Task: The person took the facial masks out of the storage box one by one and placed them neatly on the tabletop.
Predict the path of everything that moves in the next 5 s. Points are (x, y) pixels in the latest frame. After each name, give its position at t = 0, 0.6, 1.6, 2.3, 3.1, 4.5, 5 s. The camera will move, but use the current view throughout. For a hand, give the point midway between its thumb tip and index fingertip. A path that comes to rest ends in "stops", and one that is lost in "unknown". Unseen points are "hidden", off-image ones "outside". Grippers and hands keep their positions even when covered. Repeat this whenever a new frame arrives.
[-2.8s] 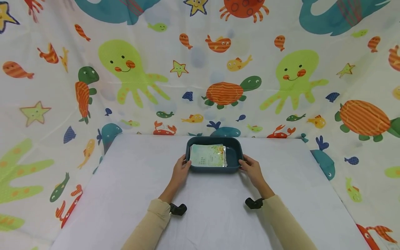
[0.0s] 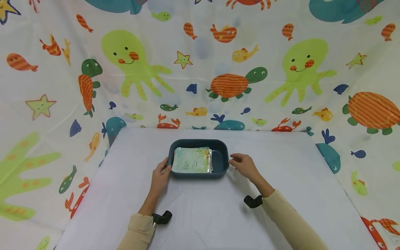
green facial mask packet: (191, 160) (191, 160) (190, 159) (191, 157) (213, 144) (244, 135) (243, 140)
right hand: (226, 159) (217, 147) (202, 157) (201, 155) (224, 142) (256, 134) (254, 138)

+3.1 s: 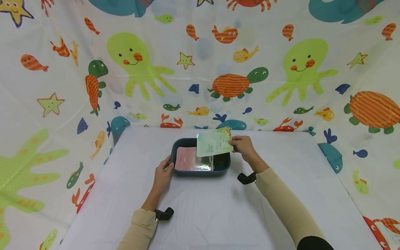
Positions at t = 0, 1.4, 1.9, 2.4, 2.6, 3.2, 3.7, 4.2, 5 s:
green facial mask packet: (214, 142) (245, 134) (244, 139) (242, 142) (242, 143) (243, 147) stops
right hand: (225, 141) (258, 133) (256, 138) (254, 141) (254, 143) (257, 147) (255, 142) (245, 138) (228, 137)

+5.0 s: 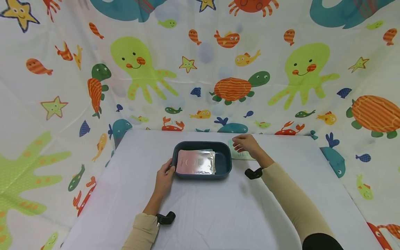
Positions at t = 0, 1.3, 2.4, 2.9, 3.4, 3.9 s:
pink and silver facial mask packet: (196, 162) (195, 162) (197, 158) (207, 152) (226, 141) (244, 134)
right hand: (230, 139) (208, 161) (208, 156) (219, 148) (238, 139) (257, 134)

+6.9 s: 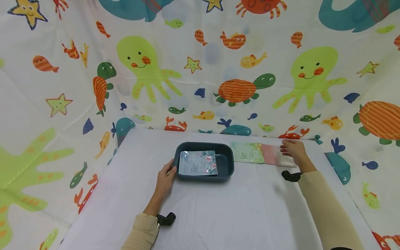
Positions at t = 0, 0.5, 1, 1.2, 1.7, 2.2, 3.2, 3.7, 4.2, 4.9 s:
blue floral facial mask packet: (198, 163) (198, 163) (198, 163) (198, 163) (198, 163) (198, 163) (196, 162) (195, 161) (194, 159) (201, 155)
right hand: (281, 141) (263, 134) (242, 135) (233, 137) (217, 145) (211, 154) (208, 157) (203, 160) (203, 158) (209, 153)

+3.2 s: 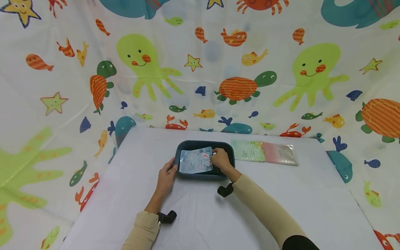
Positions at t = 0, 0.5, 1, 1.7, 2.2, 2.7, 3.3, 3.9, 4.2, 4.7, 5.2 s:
blue floral facial mask packet: (196, 160) (195, 160) (195, 158) (201, 154) (206, 151) (216, 147) (241, 154) (259, 156) (260, 158) (255, 170) (254, 175)
right hand: (209, 155) (204, 159) (203, 157) (209, 152) (216, 150) (227, 146) (252, 151) (269, 153) (269, 155) (262, 166) (264, 176)

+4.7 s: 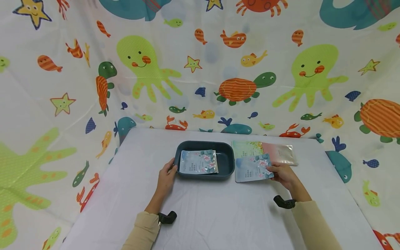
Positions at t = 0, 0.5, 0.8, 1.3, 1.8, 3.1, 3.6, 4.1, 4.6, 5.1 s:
right hand: (262, 166) (264, 176) (265, 177) (265, 170) (257, 162) (222, 145) (210, 152) (207, 157) (207, 160) (207, 155)

